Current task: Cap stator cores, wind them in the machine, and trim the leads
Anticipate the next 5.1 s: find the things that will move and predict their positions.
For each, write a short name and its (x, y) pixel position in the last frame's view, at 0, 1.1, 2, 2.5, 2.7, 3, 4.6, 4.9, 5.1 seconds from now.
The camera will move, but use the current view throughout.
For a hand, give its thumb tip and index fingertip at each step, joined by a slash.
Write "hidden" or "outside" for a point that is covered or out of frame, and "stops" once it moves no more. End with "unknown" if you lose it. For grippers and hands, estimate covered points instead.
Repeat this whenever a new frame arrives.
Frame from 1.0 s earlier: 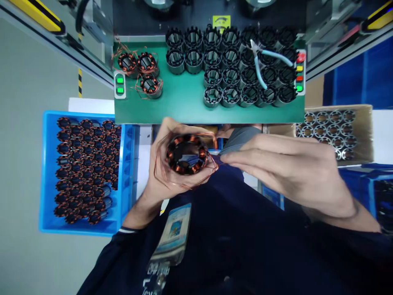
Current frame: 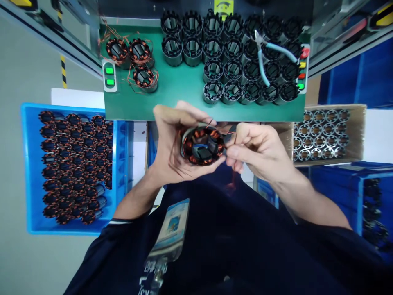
copper-wound stator: (203, 145) (198, 156) (202, 160) (193, 160) (196, 161) (191, 159) (209, 167) (220, 180) (203, 164)
left hand: (226, 175)/(203, 123) (230, 183)/(215, 143) (231, 190)/(212, 139) (226, 181)/(201, 141) (226, 187)/(203, 141) (228, 191)/(202, 140) (215, 197)/(216, 163) (232, 200)/(232, 171) (229, 181)/(240, 177)
right hand: (223, 163)/(230, 152) (219, 159)/(227, 163) (245, 179)/(232, 177) (225, 167)/(217, 159) (229, 167)/(216, 164) (227, 169)/(220, 164) (219, 162)/(231, 171) (265, 167)/(285, 165) (263, 174)/(258, 167)

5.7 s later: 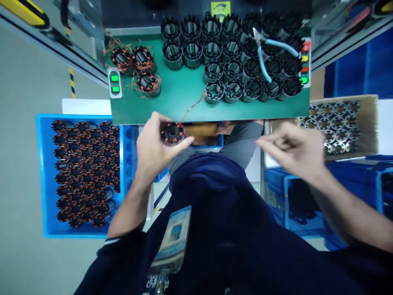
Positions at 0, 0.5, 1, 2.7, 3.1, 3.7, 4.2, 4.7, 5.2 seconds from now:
copper-wound stator: (173, 133) (193, 97) stops
copper-wound stator: (147, 84) (147, 84) (141, 106) (207, 165) (204, 158) (200, 144) (209, 158) (223, 186) (205, 160)
left hand: (194, 140)/(172, 126) (169, 107)/(150, 108) (157, 107)/(138, 96) (239, 185)/(202, 152) (221, 189)/(203, 135) (202, 147)/(214, 136) (237, 182)/(222, 150) (238, 217)/(236, 160) (232, 179)/(212, 144)
right hand: (255, 143)/(264, 148) (224, 173)/(220, 171) (217, 162)/(210, 157) (231, 172)/(236, 160) (229, 178)/(236, 159) (242, 176)/(241, 169) (228, 165)/(229, 168) (239, 171)/(243, 165) (243, 180)/(237, 169)

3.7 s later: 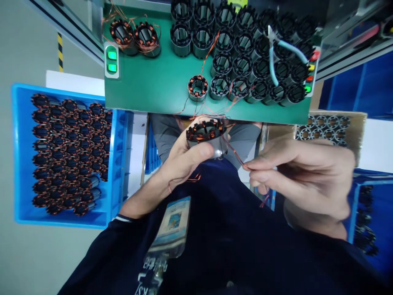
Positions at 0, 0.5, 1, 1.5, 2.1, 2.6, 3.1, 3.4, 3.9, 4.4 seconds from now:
copper-wound stator: (206, 138) (209, 155) (225, 184) (210, 155) (198, 149) (215, 158) (220, 157) (218, 166) (214, 166) (217, 168)
left hand: (208, 141)/(218, 131) (236, 181)/(225, 147) (234, 216)/(241, 159) (232, 178)/(217, 140) (222, 169)/(206, 134) (233, 178)/(234, 144) (225, 159)/(227, 146) (228, 166)/(230, 160) (226, 184)/(228, 154) (222, 166)/(221, 171)
right hand: (245, 176)/(248, 169) (226, 163)/(226, 166) (241, 171)/(245, 165) (244, 180)/(240, 169) (246, 153)/(239, 151) (234, 161)/(230, 157) (232, 150)/(215, 131) (243, 161)/(244, 172) (226, 172)/(242, 176) (240, 182)/(238, 182)

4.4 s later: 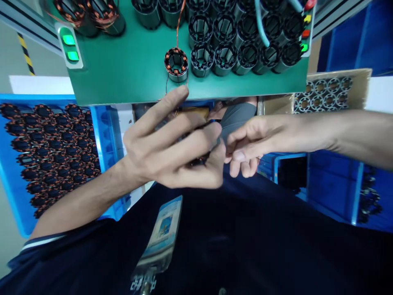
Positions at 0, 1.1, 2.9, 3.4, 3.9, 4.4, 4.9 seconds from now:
copper-wound stator: (203, 147) (150, 65) stops
copper-wound stator: (74, 11) (74, 11) (167, 133) (169, 114) (185, 131) (187, 139) (190, 131)
left hand: (212, 147)/(212, 153) (92, 46)/(61, 20) (111, 99)/(154, 95) (139, 92)/(170, 89) (217, 169)/(194, 101) (176, 150)/(195, 115) (182, 120)/(200, 117)
right hand: (233, 161)/(232, 162) (227, 141)/(227, 141) (217, 147)/(198, 142) (208, 195)/(204, 190) (210, 149)/(215, 137) (225, 183)/(226, 158) (214, 154)/(216, 142)

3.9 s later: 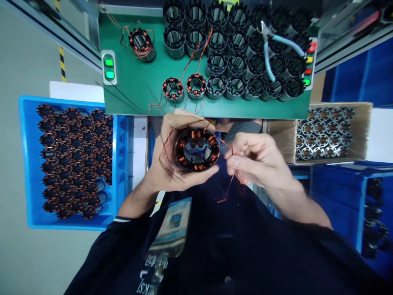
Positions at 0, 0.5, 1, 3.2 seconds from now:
copper-wound stator: (196, 149) (198, 157) (200, 148) (202, 157)
left hand: (222, 186)/(209, 132) (194, 171)/(207, 139) (197, 143)/(210, 138) (228, 173)/(214, 142)
right hand: (219, 170)/(223, 160) (229, 200)/(231, 179) (221, 173)/(224, 163) (252, 170)/(241, 157)

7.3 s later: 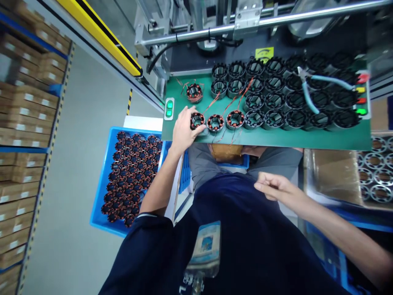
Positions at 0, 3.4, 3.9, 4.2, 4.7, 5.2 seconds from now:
copper-wound stator: (197, 121) (212, 127) stops
copper-wound stator: (195, 93) (267, 188) (251, 196) (251, 180) (253, 164) (261, 175)
left hand: (202, 122)/(196, 114) (286, 228)/(284, 168) unknown
right hand: (254, 184)/(265, 191) (300, 202)/(304, 176) (290, 180)/(282, 184) (286, 195)/(285, 186) (273, 186)/(268, 189) (303, 205)/(285, 190)

